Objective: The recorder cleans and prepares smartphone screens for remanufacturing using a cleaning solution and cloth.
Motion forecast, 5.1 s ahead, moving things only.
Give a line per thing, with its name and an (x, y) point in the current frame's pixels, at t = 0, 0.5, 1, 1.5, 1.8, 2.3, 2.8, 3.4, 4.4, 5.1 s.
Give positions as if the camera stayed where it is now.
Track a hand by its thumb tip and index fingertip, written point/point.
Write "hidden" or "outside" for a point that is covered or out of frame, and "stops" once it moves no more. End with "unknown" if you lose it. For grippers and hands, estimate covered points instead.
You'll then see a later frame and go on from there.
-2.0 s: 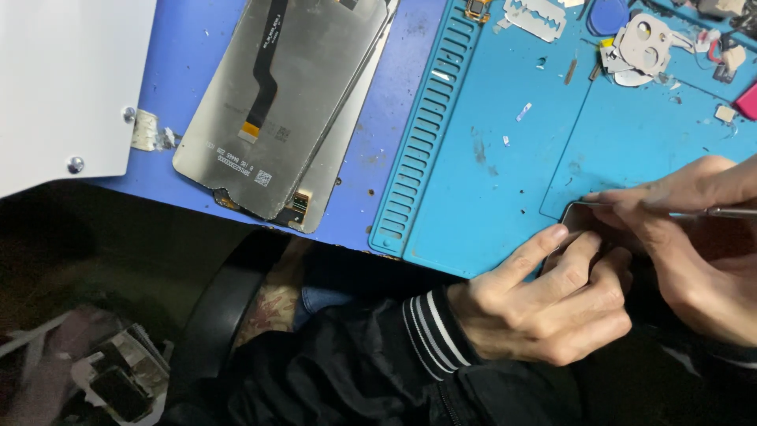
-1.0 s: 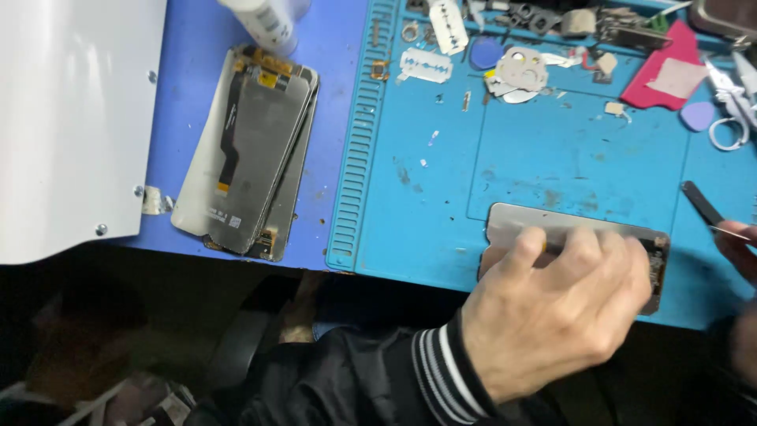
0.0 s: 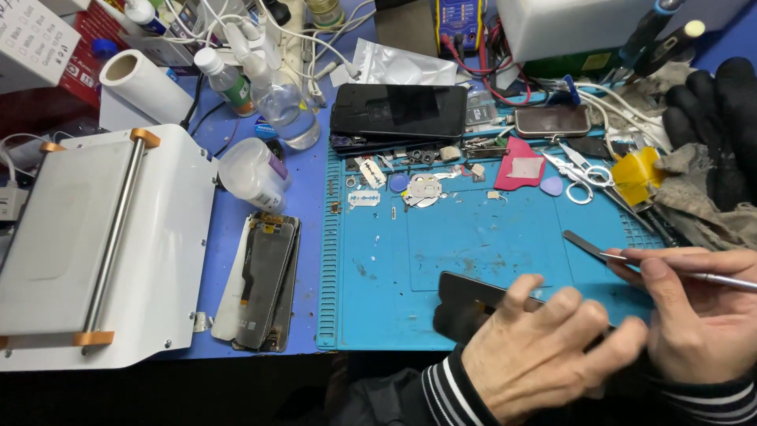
cracked phone screen with silver back: (515, 325) (498, 358) (486, 337) (481, 332) (476, 330) (474, 330) (473, 332) stops
metal scalpel: (695, 275) (642, 275) (617, 285) (589, 303) (596, 313) (601, 321) (608, 326) (612, 330) (603, 313) (634, 315)
left hand: (607, 342)/(636, 328) (510, 391)/(535, 370) (504, 359)/(521, 341) (499, 333)/(512, 316) (492, 331)/(506, 313) stops
right hand: (652, 252)/(675, 265) (594, 253)/(599, 267) (576, 266)/(582, 274) (542, 283)/(551, 291) (554, 294)/(564, 299) (563, 293)/(572, 307) (566, 306)/(565, 311) (565, 312)/(558, 309) (559, 290)/(572, 304) (580, 312)/(595, 313)

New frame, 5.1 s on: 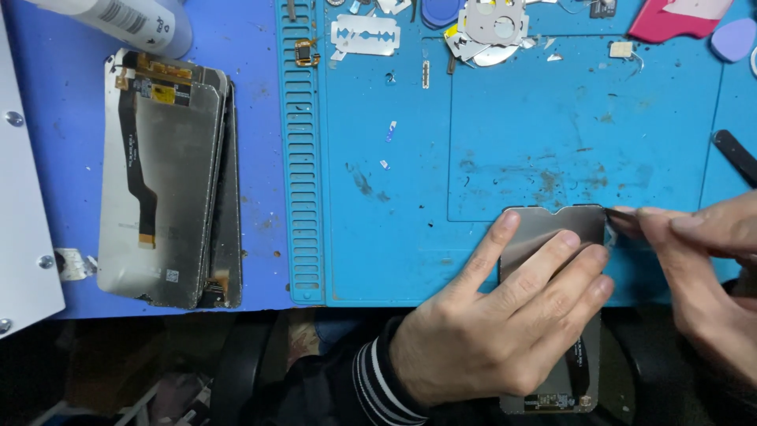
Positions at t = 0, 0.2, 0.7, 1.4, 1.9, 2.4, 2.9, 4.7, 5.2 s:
metal scalpel: (727, 250) (728, 246) (731, 233) (733, 228) (729, 221) (711, 221) (705, 221) (710, 220) (721, 226)
right hand: (646, 236)/(661, 236) (646, 232)/(633, 214) (662, 227)/(628, 219) (677, 225)/(630, 211) (693, 249)/(641, 210) (670, 214)/(620, 208) (663, 210)/(612, 208) (682, 209)/(637, 206) (663, 218)/(626, 214)

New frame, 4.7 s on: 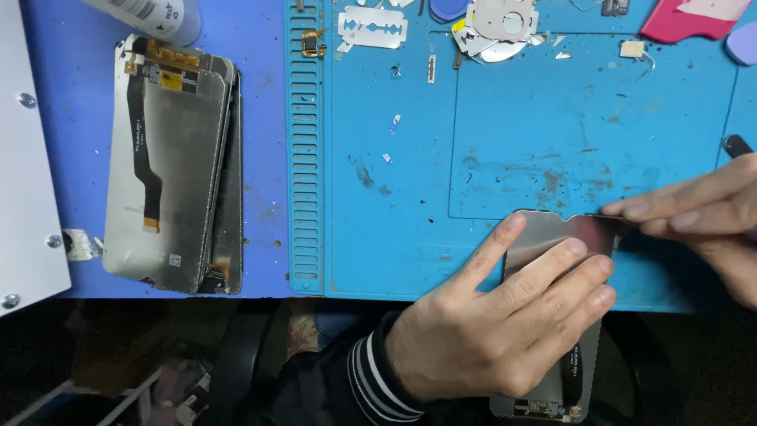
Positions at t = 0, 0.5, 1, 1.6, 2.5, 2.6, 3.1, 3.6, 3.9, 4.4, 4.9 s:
cracked phone screen with silver back: (551, 314) (558, 316) (561, 320) (560, 318) (558, 320) (554, 319) (556, 319) (559, 319) (560, 319) (559, 321) (562, 328)
metal scalpel: (716, 234) (726, 241) (726, 246) (739, 250) (740, 237) (715, 229) (719, 242) (708, 239) (722, 236) (712, 229) (743, 251)
left hand: (599, 315)/(608, 291) (596, 324)/(614, 293) (602, 329)/(619, 297) (600, 323)/(617, 294) (601, 325)/(616, 294) (598, 324)/(613, 294) (606, 322)/(618, 295) (601, 324)/(617, 294) (602, 325)/(617, 297) (603, 330)/(618, 303) (607, 333)/(623, 307)
right hand: (688, 222)/(642, 217) (667, 230)/(630, 224) (685, 240)/(635, 229) (697, 232)/(650, 227) (661, 225)/(622, 215) (660, 223)/(615, 218) (678, 235)/(629, 226) (662, 238)/(617, 225) (657, 230)/(626, 225) (653, 231)/(614, 220) (700, 242)/(667, 231)

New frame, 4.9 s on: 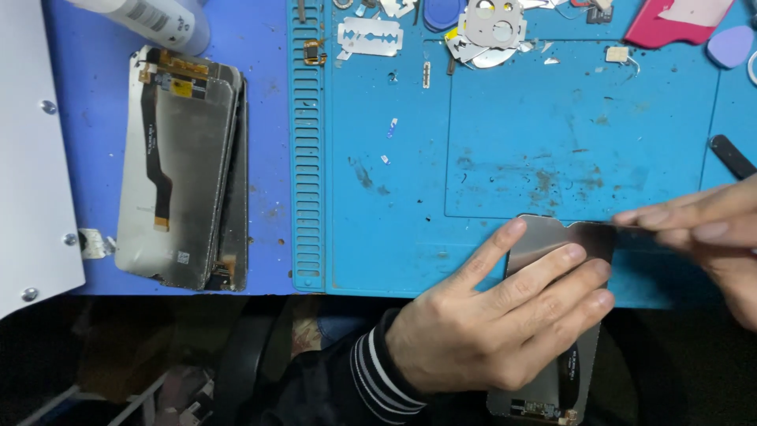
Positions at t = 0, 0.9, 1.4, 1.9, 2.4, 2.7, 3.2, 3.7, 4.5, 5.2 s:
cracked phone screen with silver back: (550, 319) (538, 321) (539, 319) (541, 319) (540, 317) (544, 316) (539, 317) (539, 319) stops
metal scalpel: (733, 246) (675, 232) (676, 230) (695, 228) (685, 223) (697, 224) (686, 223) (659, 222) (644, 212) (651, 211)
left hand: (593, 323)/(608, 298) (571, 323)/(594, 299) (570, 320)/(592, 299) (576, 318)/(592, 297) (573, 317)/(594, 298) (575, 318)/(593, 298) (571, 318)/(593, 298) (569, 323)/(594, 298) (563, 322)/(587, 300) (565, 318)/(588, 300)
right hand: (691, 238)/(660, 228) (600, 223)/(586, 232) (627, 232)/(593, 235) (628, 231)/(596, 223) (611, 227)/(588, 225) (648, 235)/(602, 225) (631, 222)/(593, 226) (585, 219)/(576, 231) (577, 214)/(578, 225) (576, 214)/(566, 231)

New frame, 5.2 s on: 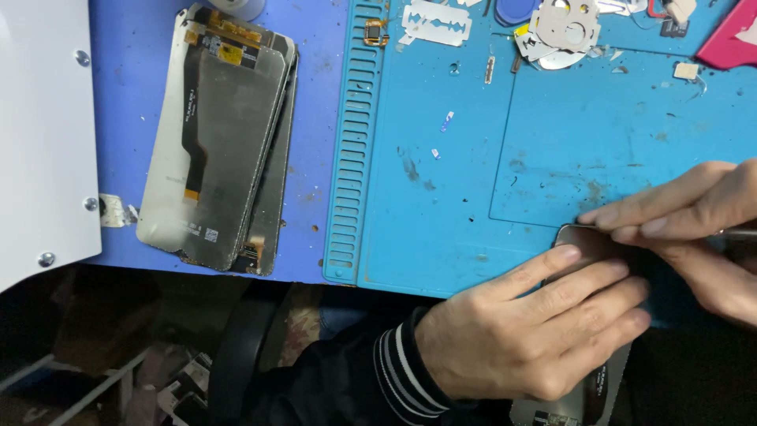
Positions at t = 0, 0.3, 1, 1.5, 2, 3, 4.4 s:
cracked phone screen with silver back: (583, 333) (581, 333) (591, 333) (589, 334) (591, 339) (537, 344) (314, 393)
metal scalpel: (707, 232) (687, 237) (716, 255) (728, 251) outside outside (740, 217)
dirty gray rag: hidden hidden hidden hidden hidden outside (741, 358)
left hand: (622, 333)/(643, 316) (618, 334)/(642, 313) (624, 340)/(654, 313) (621, 341)/(649, 317) (624, 356)/(669, 329) (464, 401)/(485, 358) (275, 391)/(385, 332)
right hand: (626, 227)/(610, 244) (622, 233)/(620, 247) (647, 248)/(640, 242) (654, 257)/(626, 238) (718, 233)/(690, 226) outside outside

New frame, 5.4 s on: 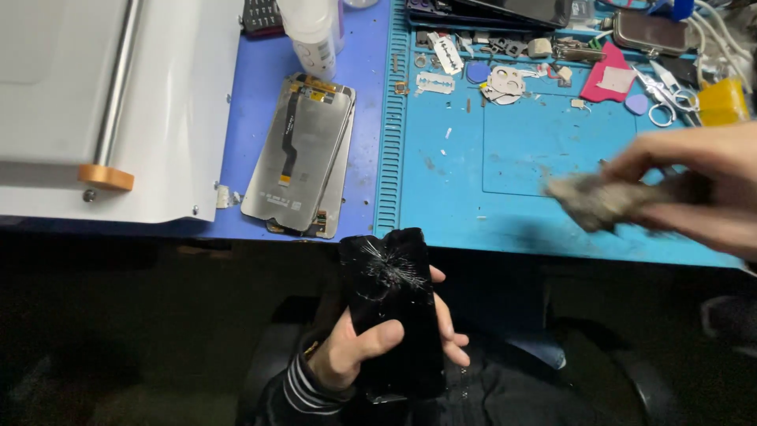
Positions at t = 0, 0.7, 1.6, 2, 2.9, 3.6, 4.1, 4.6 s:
cracked phone screen with silver back: (393, 314) (440, 300) (470, 305) (479, 303) (558, 251) (596, 208) (589, 197) (548, 202)
dirty gray rag: hidden (681, 263) (516, 154) (640, 235) (749, 410) outside outside hidden
left hand: (400, 324)/(442, 275) (464, 304)/(445, 221) (496, 309)/(459, 223) (508, 310)/(469, 224) (604, 279)/(593, 228) (644, 266)/(597, 168) (641, 234)/(605, 198) (614, 221)/(616, 214)

